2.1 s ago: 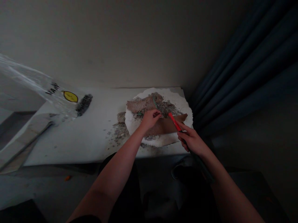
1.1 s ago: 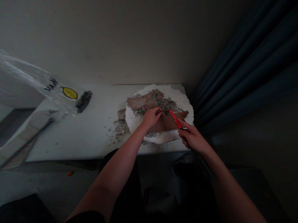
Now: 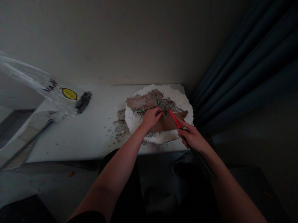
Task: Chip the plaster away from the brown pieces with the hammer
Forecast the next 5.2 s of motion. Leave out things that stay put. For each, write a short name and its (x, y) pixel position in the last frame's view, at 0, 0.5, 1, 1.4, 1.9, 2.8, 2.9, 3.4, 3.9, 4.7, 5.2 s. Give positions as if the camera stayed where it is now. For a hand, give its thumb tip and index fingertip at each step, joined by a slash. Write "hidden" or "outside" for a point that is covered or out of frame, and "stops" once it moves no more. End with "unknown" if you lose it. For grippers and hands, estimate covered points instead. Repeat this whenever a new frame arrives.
left hand: (161, 113)/(163, 113) (162, 114)/(162, 108) (162, 115)/(160, 107) (163, 115)/(161, 107) (162, 116)/(161, 107) (162, 116)/(161, 107) (162, 116)/(161, 106) (162, 116)/(161, 105) (161, 116)/(159, 103) (134, 109)/(129, 99) (130, 142)/(131, 139)
right hand: (177, 130)/(175, 117) (180, 128)/(179, 112) (176, 130)/(174, 115) (176, 131)/(174, 116) stops

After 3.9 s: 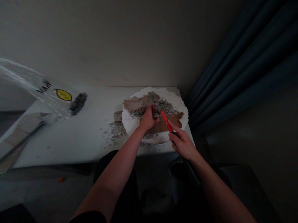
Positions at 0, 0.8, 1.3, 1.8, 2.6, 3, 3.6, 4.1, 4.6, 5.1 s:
left hand: (157, 118)/(155, 105) (131, 110)/(126, 100) (126, 144)/(127, 140) (132, 142)/(134, 142) (119, 131)/(121, 127) (158, 122)/(154, 115) (157, 111)/(157, 113) (160, 115)/(160, 116) stops

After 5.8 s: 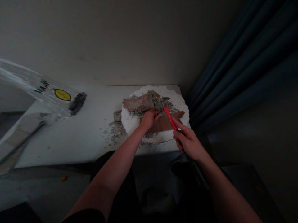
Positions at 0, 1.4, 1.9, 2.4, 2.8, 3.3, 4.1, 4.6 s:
claw hammer with red and black handle: (175, 128) (175, 128) (175, 128) (171, 131) (182, 125) stops
left hand: (161, 114)/(160, 116) (162, 115)/(160, 117) (159, 115)/(159, 111) (147, 108)/(146, 99) (117, 122)/(115, 120) (133, 139)/(134, 136) (126, 129)/(126, 129) (162, 113)/(161, 114)
right hand: (174, 131)/(173, 117) (172, 131)/(171, 118) (171, 132)/(170, 119) (170, 134)/(169, 121) (179, 127)/(180, 113) (179, 127)/(179, 115) stops

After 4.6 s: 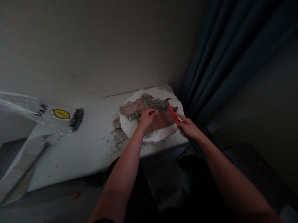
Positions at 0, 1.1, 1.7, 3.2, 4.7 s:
claw hammer with red and black handle: (177, 120) (178, 120) (177, 120) (171, 123) (170, 123)
left hand: (157, 112)/(157, 114) (157, 113)/(158, 113) (158, 113)/(158, 113) (158, 114)/(154, 107) (157, 115)/(153, 107)
right hand: (176, 123)/(174, 112) (176, 123)/(174, 113) (176, 122)/(174, 112) (170, 126)/(166, 113) (169, 127)/(165, 114)

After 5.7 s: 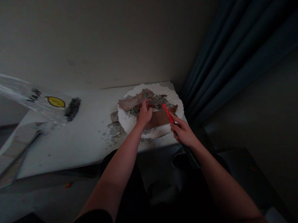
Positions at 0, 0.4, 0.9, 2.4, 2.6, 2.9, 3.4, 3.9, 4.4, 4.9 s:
claw hammer with red and black handle: (172, 121) (178, 119) (177, 121) (180, 118) (178, 118) (178, 118) (178, 118) (178, 118) (170, 119) (171, 120)
left hand: (150, 107)/(150, 100) (118, 113)/(115, 111) (134, 144)/(136, 139) (161, 118)/(161, 116) (159, 110)/(158, 110) (158, 110)/(158, 109) (157, 110)/(158, 109) (157, 110)/(158, 109) (158, 111)/(155, 103) (158, 112)/(155, 102)
right hand: (170, 125)/(169, 113) (175, 121)/(175, 110) (174, 123)/(174, 112) (178, 120)/(177, 109) (177, 120)/(175, 110) (176, 120)/(175, 111) (177, 121)/(175, 110) (176, 121)/(175, 111) (170, 122)/(167, 108) (169, 123)/(167, 109)

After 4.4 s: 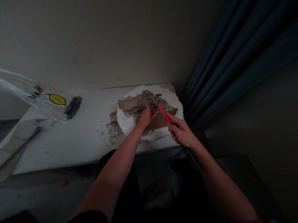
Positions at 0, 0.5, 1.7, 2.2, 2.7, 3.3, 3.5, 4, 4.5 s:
claw hammer with red and black handle: (169, 121) (169, 123) (170, 122) (170, 124) (171, 123) (169, 125) (168, 127) (177, 116) (173, 122)
left hand: (157, 113)/(155, 104) (157, 113)/(155, 104) (157, 114)/(156, 104) (158, 113)/(155, 104) (158, 113)/(155, 104) (151, 111)/(151, 101) (150, 111)/(151, 101) (149, 112)/(149, 106) (151, 132)/(149, 118)
right hand: (168, 124)/(166, 111) (167, 125)/(166, 111) (168, 126)/(167, 113) (168, 126)/(167, 113) (168, 127)/(166, 114) (166, 128)/(166, 116) (167, 129)/(166, 117) (174, 118)/(174, 107) (171, 125)/(173, 114)

